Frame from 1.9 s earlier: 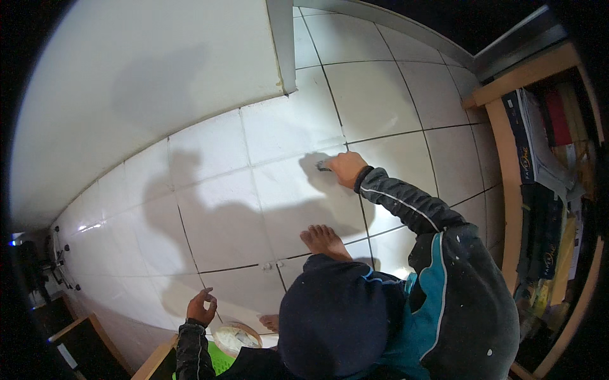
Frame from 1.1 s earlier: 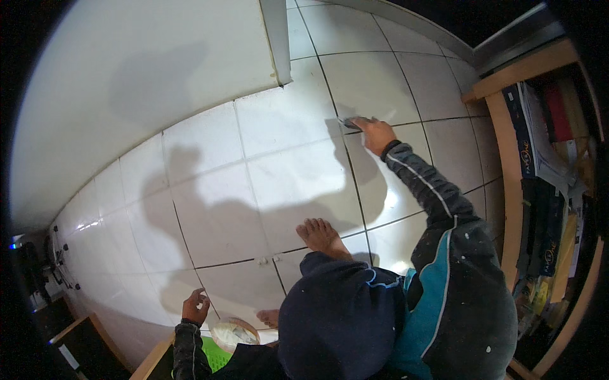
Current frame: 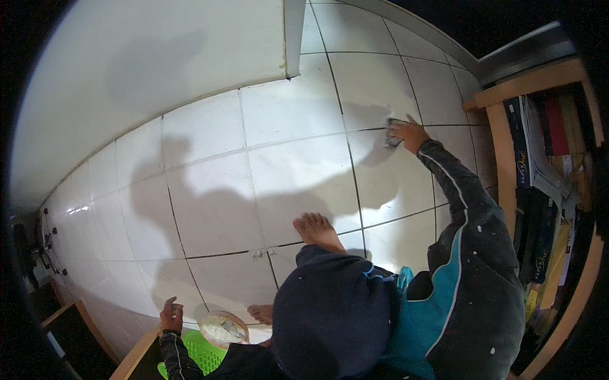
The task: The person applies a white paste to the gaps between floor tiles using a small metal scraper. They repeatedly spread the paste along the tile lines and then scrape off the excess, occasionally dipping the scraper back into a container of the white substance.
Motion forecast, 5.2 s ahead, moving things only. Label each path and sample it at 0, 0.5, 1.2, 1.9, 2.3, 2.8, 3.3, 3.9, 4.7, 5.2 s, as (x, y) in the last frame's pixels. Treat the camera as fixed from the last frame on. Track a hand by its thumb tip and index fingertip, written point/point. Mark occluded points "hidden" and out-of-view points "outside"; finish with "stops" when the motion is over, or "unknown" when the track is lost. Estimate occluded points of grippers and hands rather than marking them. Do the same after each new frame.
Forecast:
small metal scraper: (393, 133) (304, 179) (234, 244) (276, 247) (319, 230) (373, 213) (349, 118) (353, 134) (370, 125) (362, 127)
left hand: (178, 308)/(174, 297) (191, 329)/(185, 321) (285, 314)/(282, 305) (288, 310)/(285, 303) (292, 307)/(290, 299) (290, 306)/(288, 300) (287, 312)/(285, 308) (292, 317)/(287, 311) (291, 316)/(285, 311) (288, 315)/(282, 310)
right hand: (403, 136)/(388, 133) (312, 181)/(303, 167) (244, 250)/(239, 254) (290, 253)/(284, 255) (332, 235)/(322, 237) (387, 219)/(371, 216) (363, 130)/(352, 119) (366, 139)/(351, 137) (382, 127)/(370, 123) (374, 138)/(358, 131)

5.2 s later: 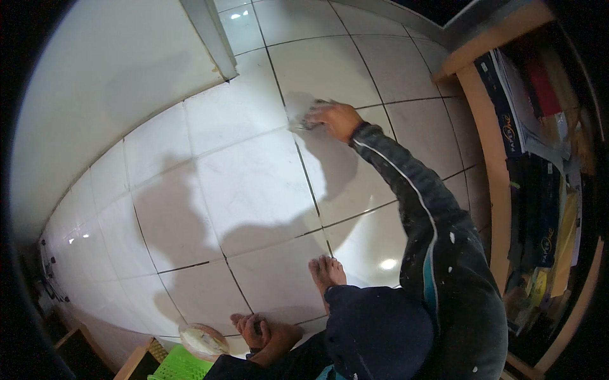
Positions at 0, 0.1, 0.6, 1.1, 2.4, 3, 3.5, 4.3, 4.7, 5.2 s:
small metal scraper: (313, 116) (292, 120) (380, 109) (345, 128) (376, 109) (387, 105) (361, 122) (313, 118) (392, 107) (370, 113)
right hand: (328, 126)/(310, 122) (311, 123)/(294, 123) (390, 111)/(377, 107) (355, 135)/(344, 127) (389, 117)/(375, 111) (397, 115)/(385, 103) (373, 125)/(367, 121) (321, 128)/(319, 123) (400, 115)/(394, 105) (373, 123)/(374, 113)

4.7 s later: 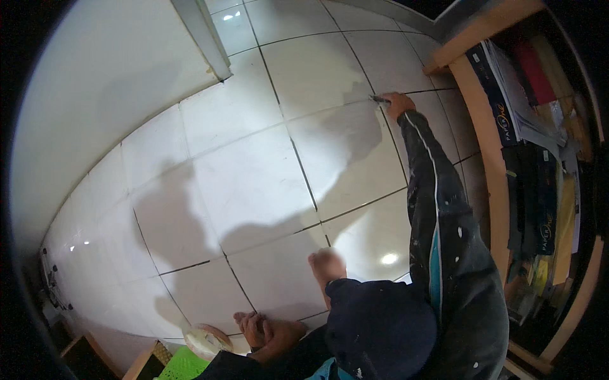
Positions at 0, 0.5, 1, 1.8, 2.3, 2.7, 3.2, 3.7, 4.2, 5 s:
small metal scraper: (379, 99) (358, 106) (324, 163) (309, 152) (296, 163) (309, 165) (305, 152) (320, 195) (308, 161) (320, 205)
right hand: (388, 106)/(381, 97) (361, 116)/(361, 106) (341, 162)/(325, 157) (325, 148)/(307, 154) (313, 165)/(298, 164) (324, 166)/(312, 164) (322, 157)/(304, 161) (332, 196)/(319, 197) (328, 158)/(310, 165) (332, 203)/(317, 202)

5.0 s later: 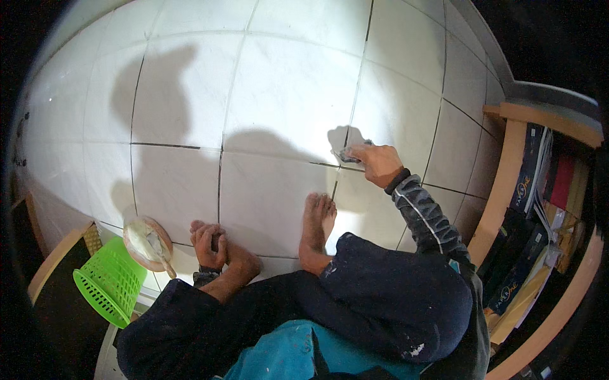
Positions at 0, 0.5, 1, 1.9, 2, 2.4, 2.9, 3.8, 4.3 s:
small metal scraper: (352, 153) (348, 138) (377, 142) (363, 143) (352, 135) (361, 138) (347, 145) (389, 157) (277, 123)
left hand: (221, 239)/(217, 229) (221, 241)/(217, 231) (221, 241)/(217, 230) (218, 237)/(215, 226) (219, 236)/(215, 227) (218, 238)/(215, 228) (218, 237)/(214, 227) (215, 243)/(212, 231) (221, 269)/(219, 257)
right hand: (365, 158)/(351, 149) (360, 155)/(348, 149) (392, 150)/(374, 151) (380, 155)/(364, 151) (369, 148)/(353, 144) (376, 152)/(360, 153) (360, 159)/(344, 148) (408, 167)/(391, 159) (294, 126)/(284, 103)

